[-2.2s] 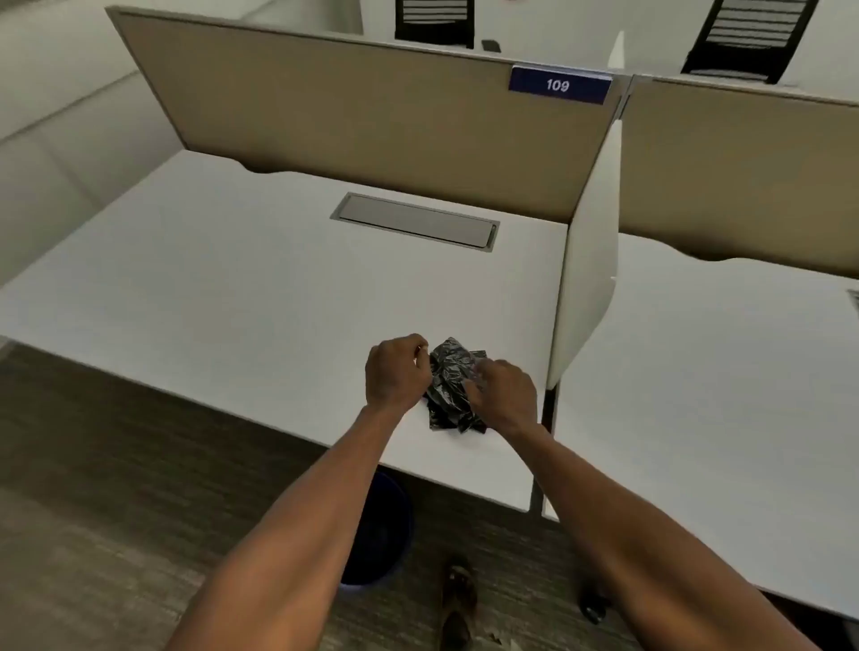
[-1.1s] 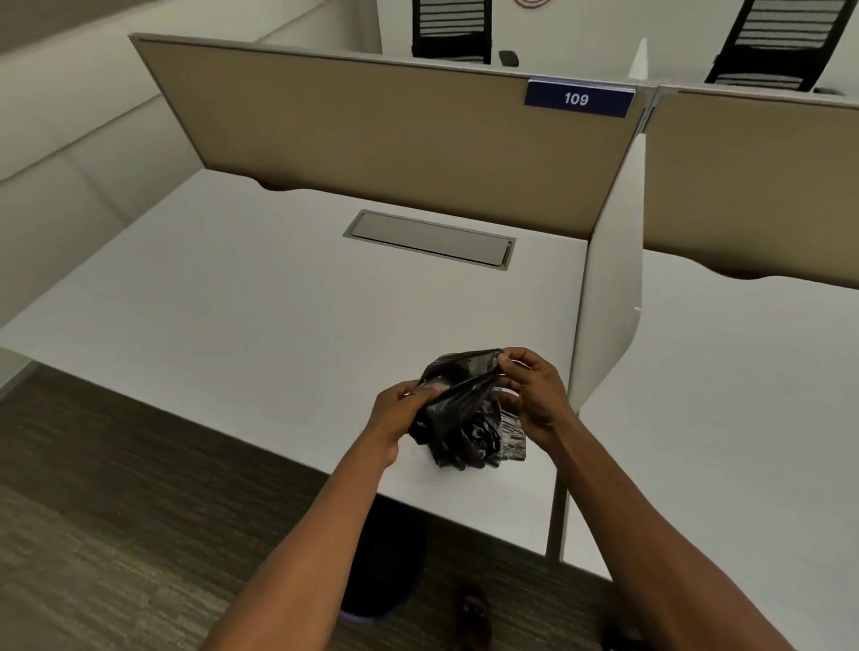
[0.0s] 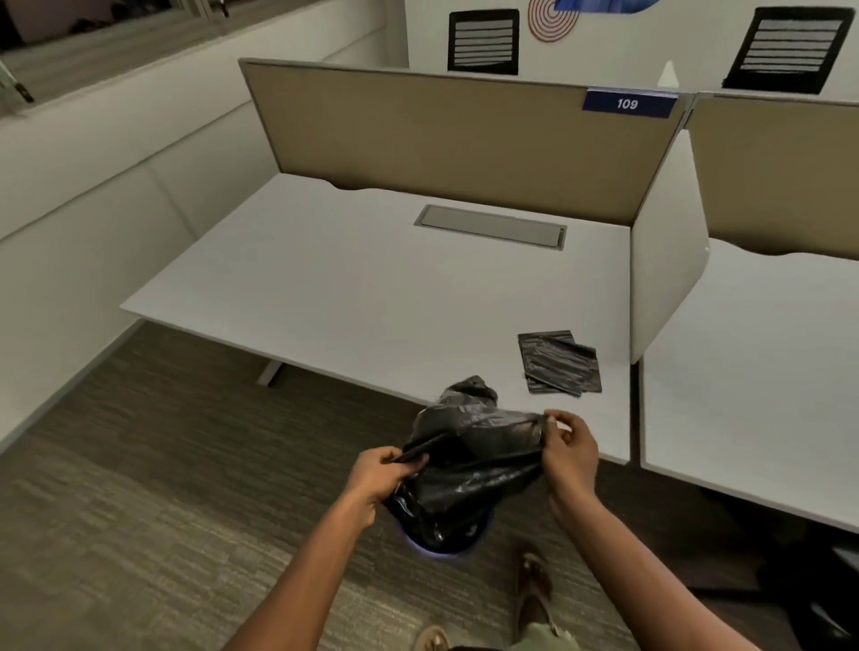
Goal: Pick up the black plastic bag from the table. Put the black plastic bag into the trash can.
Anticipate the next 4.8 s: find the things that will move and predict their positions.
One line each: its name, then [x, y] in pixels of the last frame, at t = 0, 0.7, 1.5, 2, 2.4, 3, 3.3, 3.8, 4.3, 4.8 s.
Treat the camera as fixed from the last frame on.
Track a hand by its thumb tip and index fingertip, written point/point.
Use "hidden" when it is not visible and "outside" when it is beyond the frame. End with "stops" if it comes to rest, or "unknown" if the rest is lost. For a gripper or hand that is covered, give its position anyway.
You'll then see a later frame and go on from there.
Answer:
black plastic bag: [464, 459] [407, 508] [429, 514] [424, 502] [430, 453] [442, 482] [457, 493] [465, 481] [461, 490] [454, 510]
left hand: [428, 463]/[417, 466] [335, 499]/[332, 480] [388, 472]/[391, 490] [362, 482]/[361, 466] [319, 487]/[328, 479] [365, 488]/[351, 476] [405, 550]/[358, 488] [439, 522]/[380, 467] [435, 511]/[390, 472] [423, 516]/[387, 492]
right hand: [549, 417]/[545, 411] [475, 506]/[469, 454] [519, 425]/[548, 451] [480, 480]/[478, 481] [509, 462]/[508, 424] [523, 474]/[517, 477] [543, 475]/[537, 476] [531, 468]/[517, 460] [511, 473]/[497, 478] [514, 502]/[511, 508]

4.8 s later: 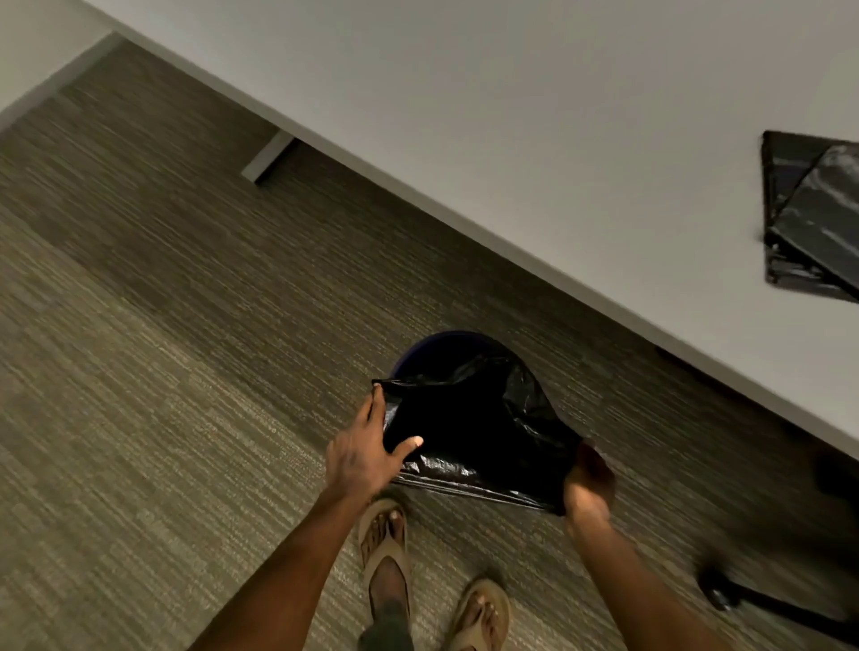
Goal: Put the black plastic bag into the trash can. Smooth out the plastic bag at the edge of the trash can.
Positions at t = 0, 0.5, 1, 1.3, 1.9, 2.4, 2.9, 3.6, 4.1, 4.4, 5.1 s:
black plastic bag: [476, 436] [467, 443] [454, 439] [458, 435] [454, 424] [454, 413] stops
left hand: [423, 437]/[374, 382] [416, 497]/[384, 413] [403, 475]/[368, 404] [414, 459]/[382, 385] [391, 403]/[387, 375] [391, 381]/[396, 360] [383, 385]/[397, 369] [397, 378]/[385, 366] [377, 384]/[378, 381] [380, 410]/[384, 414] [401, 469]/[399, 472]
right hand: [578, 451]/[566, 454] [539, 473]/[538, 462] [540, 457]/[534, 446] [564, 421]/[564, 421] [520, 382]/[524, 377] [504, 357]/[508, 343] [490, 330]/[494, 340] [528, 393]/[536, 388] [555, 398]/[533, 398] [534, 423]/[523, 414] [545, 466]/[530, 466]

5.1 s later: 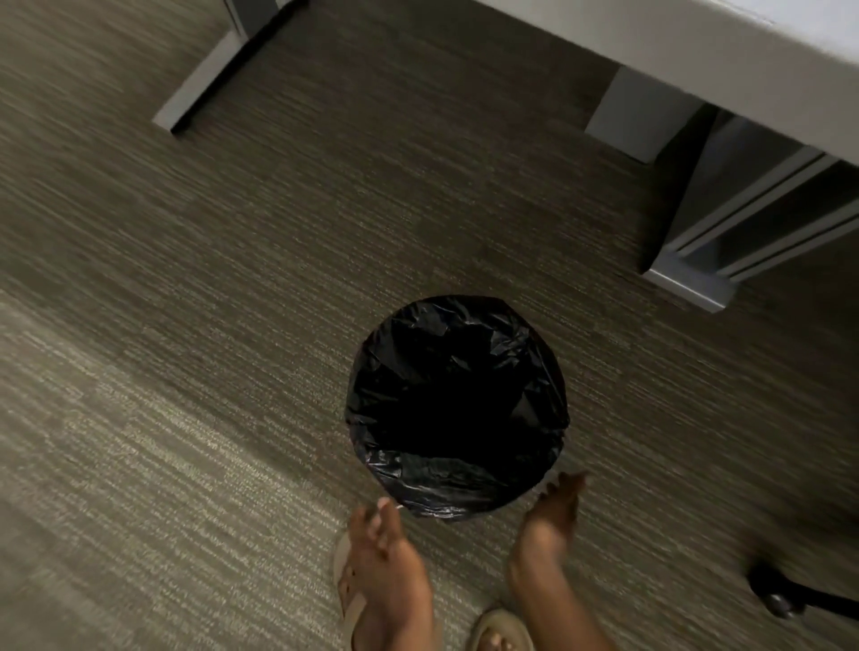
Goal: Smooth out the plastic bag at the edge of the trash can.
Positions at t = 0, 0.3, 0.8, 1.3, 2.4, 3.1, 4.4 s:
black plastic bag: [458, 405] [458, 405] [456, 403] [456, 403] [455, 405] [457, 401] [337, 254]
round blue trash can: [458, 405] [458, 405] [458, 405] [458, 405] [458, 405] [458, 405] [335, 253]
left hand: [381, 499]/[379, 500] [365, 481]/[414, 468] [352, 486]/[395, 486] [331, 459]/[366, 457] [399, 439]/[363, 414] [364, 430]/[342, 419] [232, 286]/[241, 270]
right hand: [582, 475]/[556, 471] [557, 472]/[517, 443] [575, 479]/[528, 461] [580, 440]/[534, 418] [535, 414]/[547, 400] [567, 421]/[599, 396] [438, 254]/[433, 255]

